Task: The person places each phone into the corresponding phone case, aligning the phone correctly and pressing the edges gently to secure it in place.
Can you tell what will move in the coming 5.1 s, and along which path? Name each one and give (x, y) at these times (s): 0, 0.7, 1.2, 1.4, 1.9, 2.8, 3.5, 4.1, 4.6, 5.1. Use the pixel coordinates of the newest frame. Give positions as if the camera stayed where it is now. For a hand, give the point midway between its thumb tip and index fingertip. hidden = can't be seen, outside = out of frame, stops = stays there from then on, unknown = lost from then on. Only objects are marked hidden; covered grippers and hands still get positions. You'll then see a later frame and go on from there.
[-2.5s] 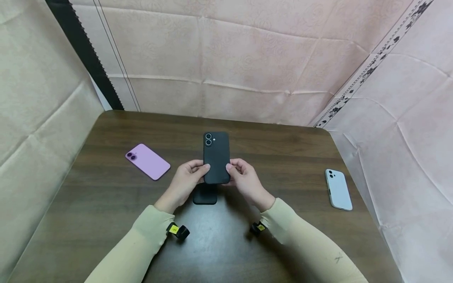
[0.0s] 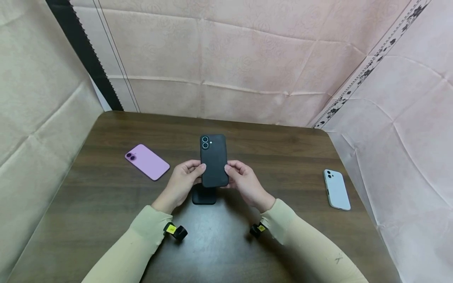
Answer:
phone in black case: (214, 160) (214, 163) (213, 164) (214, 164) (214, 163) (219, 170) (232, 181) stops
left hand: (204, 165) (204, 162) (205, 164) (206, 166) (206, 165) (212, 170) (226, 179) (227, 185) (229, 187) (229, 188)
right hand: (222, 166) (221, 167) (222, 168) (222, 169) (221, 167) (241, 153) (267, 157) (271, 160) stops

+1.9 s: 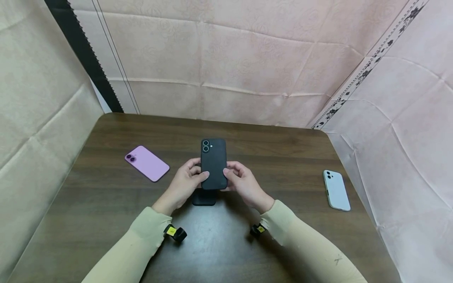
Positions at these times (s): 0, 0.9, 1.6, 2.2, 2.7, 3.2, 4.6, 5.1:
phone in black case: (214, 164) (219, 171) (232, 182) stops
left hand: (206, 166) (211, 171) (226, 180) (227, 186) (228, 188) (229, 189) (147, 162) (138, 161)
right hand: (221, 168) (240, 153) (266, 158) (270, 161) (270, 161) (270, 162) (276, 165) (270, 165)

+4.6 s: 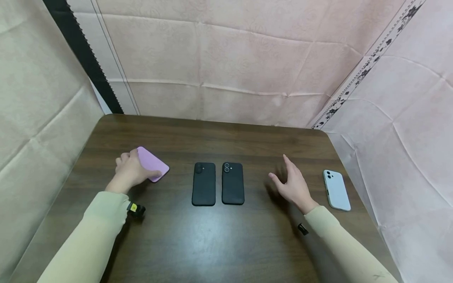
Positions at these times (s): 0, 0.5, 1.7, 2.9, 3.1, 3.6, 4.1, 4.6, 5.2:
purple phone: (148, 164) (148, 164) (152, 161) (199, 170) (204, 172) (207, 171) (210, 170) (212, 166) (214, 169)
left hand: (147, 162) (138, 161) (141, 152) (192, 155) (198, 157) (202, 156) (205, 157) (205, 163) (208, 165)

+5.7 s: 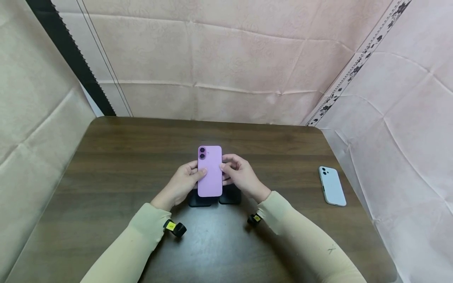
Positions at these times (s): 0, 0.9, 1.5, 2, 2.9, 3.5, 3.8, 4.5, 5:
purple phone: (210, 171) (207, 173) (205, 174) (204, 175) (202, 176) (202, 176) (201, 176) (203, 173) (204, 172)
light blue phone case: (333, 186) (333, 186) (333, 186) (333, 186) (329, 185) (328, 185) (329, 184) (297, 171) (253, 165)
left hand: (205, 166) (203, 167) (197, 164) stops
right hand: (218, 163) (244, 158) (299, 167) (317, 178) (327, 180) (329, 180) (331, 181) (304, 164) (259, 157)

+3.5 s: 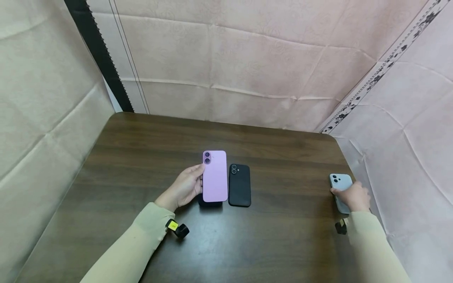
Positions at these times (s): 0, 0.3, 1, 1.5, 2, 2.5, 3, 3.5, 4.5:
light blue phone case: (343, 193) (344, 193) (312, 178) (270, 169) (244, 170) (238, 171) (234, 170) stops
right hand: (343, 189) (345, 190) (317, 170) (273, 160) (248, 160) (243, 161) (238, 161) stops

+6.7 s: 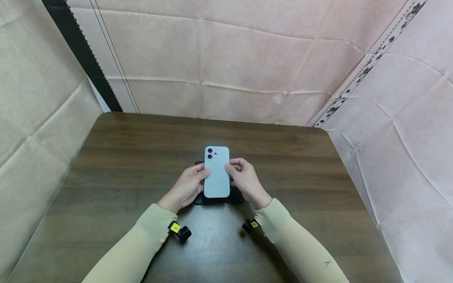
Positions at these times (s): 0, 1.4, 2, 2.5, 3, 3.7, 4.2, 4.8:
light blue phone case: (217, 171) (217, 170) (216, 169) (218, 173) (217, 171) (215, 169) (212, 166) (209, 164)
left hand: (210, 167) (208, 167) (207, 167) (210, 170) (209, 169) (207, 166) (203, 164) (200, 162)
right hand: (225, 164) (225, 162) (224, 162) (228, 152) (225, 157) (223, 161) (219, 166) (217, 177)

